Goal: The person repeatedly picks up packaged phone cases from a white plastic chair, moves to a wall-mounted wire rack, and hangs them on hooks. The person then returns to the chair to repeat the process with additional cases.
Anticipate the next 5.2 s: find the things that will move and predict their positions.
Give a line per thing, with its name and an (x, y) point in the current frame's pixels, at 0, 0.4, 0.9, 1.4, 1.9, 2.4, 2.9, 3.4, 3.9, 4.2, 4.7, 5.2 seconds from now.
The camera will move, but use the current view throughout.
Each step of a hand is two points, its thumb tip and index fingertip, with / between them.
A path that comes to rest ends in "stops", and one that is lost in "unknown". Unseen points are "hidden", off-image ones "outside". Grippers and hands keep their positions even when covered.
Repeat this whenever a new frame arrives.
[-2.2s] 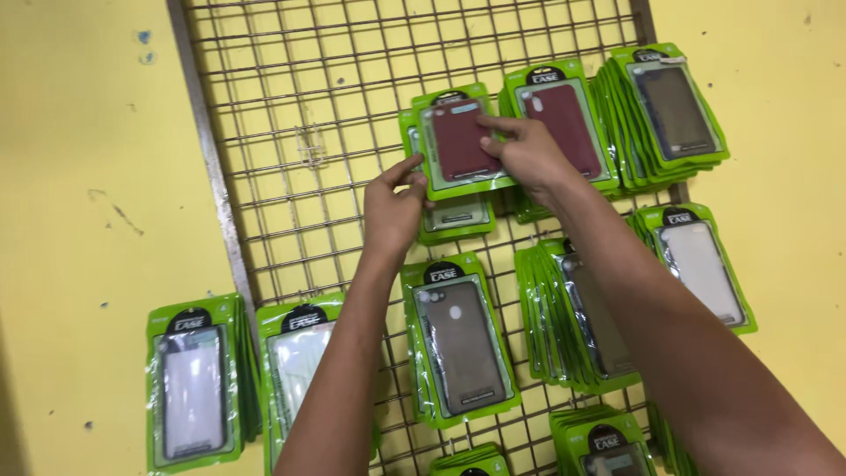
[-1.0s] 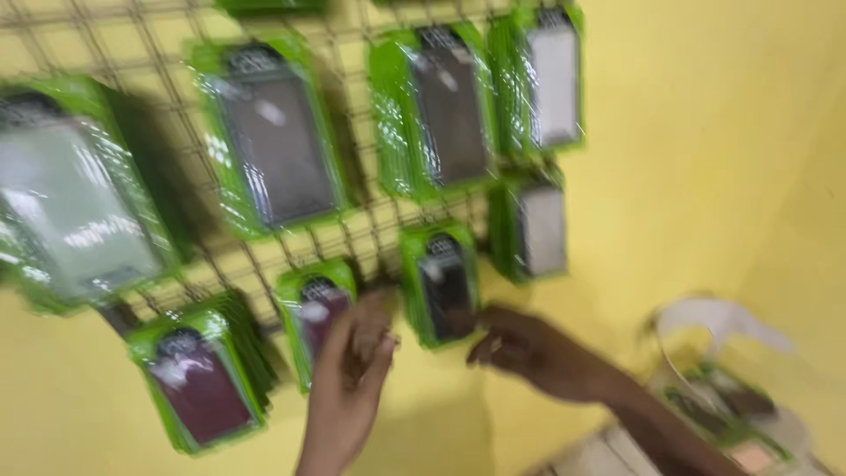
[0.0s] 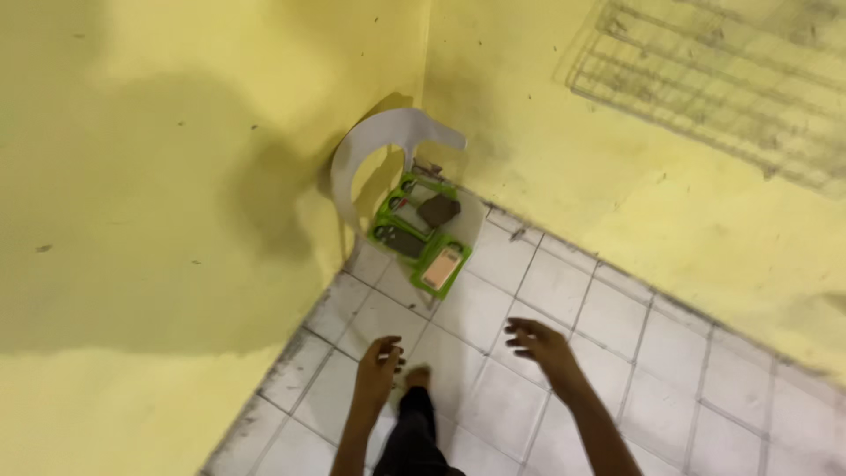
clear phone case with red label in green package: (410, 213) (410, 213) (410, 213) (412, 209) (427, 208) (375, 193) (398, 216) (361, 215) (410, 161) (400, 161) (428, 177) (422, 219)
brown wiping cloth: (438, 210) (438, 210) (428, 204) (436, 203) (456, 170) (438, 180) (381, 125) (448, 183) (418, 121) (422, 101) (459, 156) (445, 165)
left hand: (397, 333)/(399, 323) (414, 227)/(412, 224) (415, 209)/(396, 211) (420, 198)/(406, 203) (433, 190)/(419, 194) (375, 196)/(390, 171) (381, 225)/(391, 203) (355, 213)/(346, 205) (408, 127)/(400, 107) (411, 127)/(397, 118) (419, 145)/(411, 152) (413, 198)/(408, 205)
right hand: (517, 324)/(509, 313) (481, 218)/(477, 215) (428, 185)/(412, 169) (434, 187)/(429, 177) (440, 141)/(435, 130) (428, 194)/(400, 176) (388, 154)/(359, 109) (433, 140)/(414, 136) (441, 127)/(412, 92) (431, 92)/(401, 60) (444, 134)/(438, 130) (429, 141)/(421, 135)

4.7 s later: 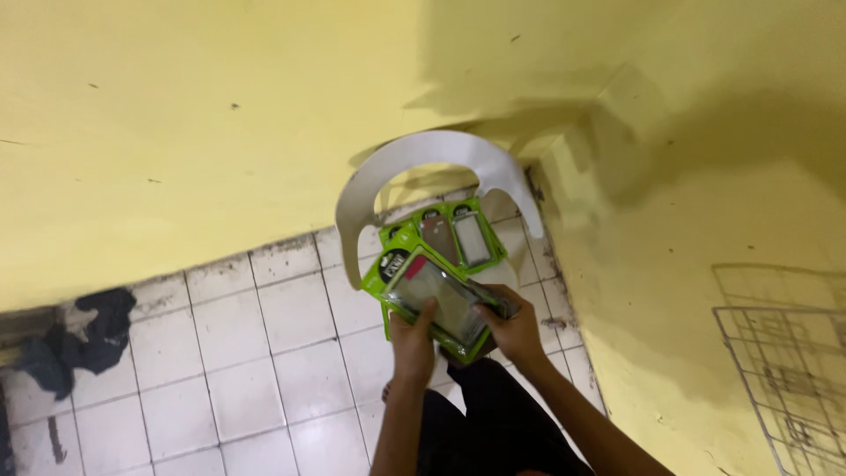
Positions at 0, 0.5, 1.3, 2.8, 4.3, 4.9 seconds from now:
clear phone case with red label in green package: (438, 300) (430, 275) (435, 294) outside hidden hidden
brown wiping cloth: (492, 307) (496, 256) (464, 240) hidden hidden hidden
left hand: (429, 301)/(423, 289) (428, 275)/(421, 273) (416, 290)/(423, 293) outside unknown
right hand: (474, 309)/(476, 292) (495, 240)/(495, 225) (464, 234)/(471, 217) outside unknown

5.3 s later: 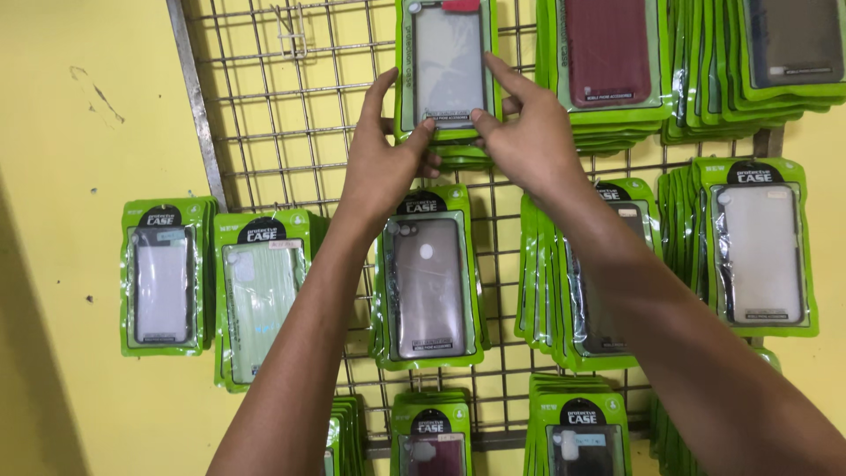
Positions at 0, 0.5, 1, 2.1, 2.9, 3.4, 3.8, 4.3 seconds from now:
clear phone case with red label in green package: (447, 56) (446, 110) hidden hidden hidden hidden hidden hidden
left hand: (430, 123)/(392, 69) (400, 299)/(357, 256) outside outside outside outside outside outside
right hand: (476, 118)/(489, 53) (608, 347)/(600, 285) outside outside outside outside outside outside

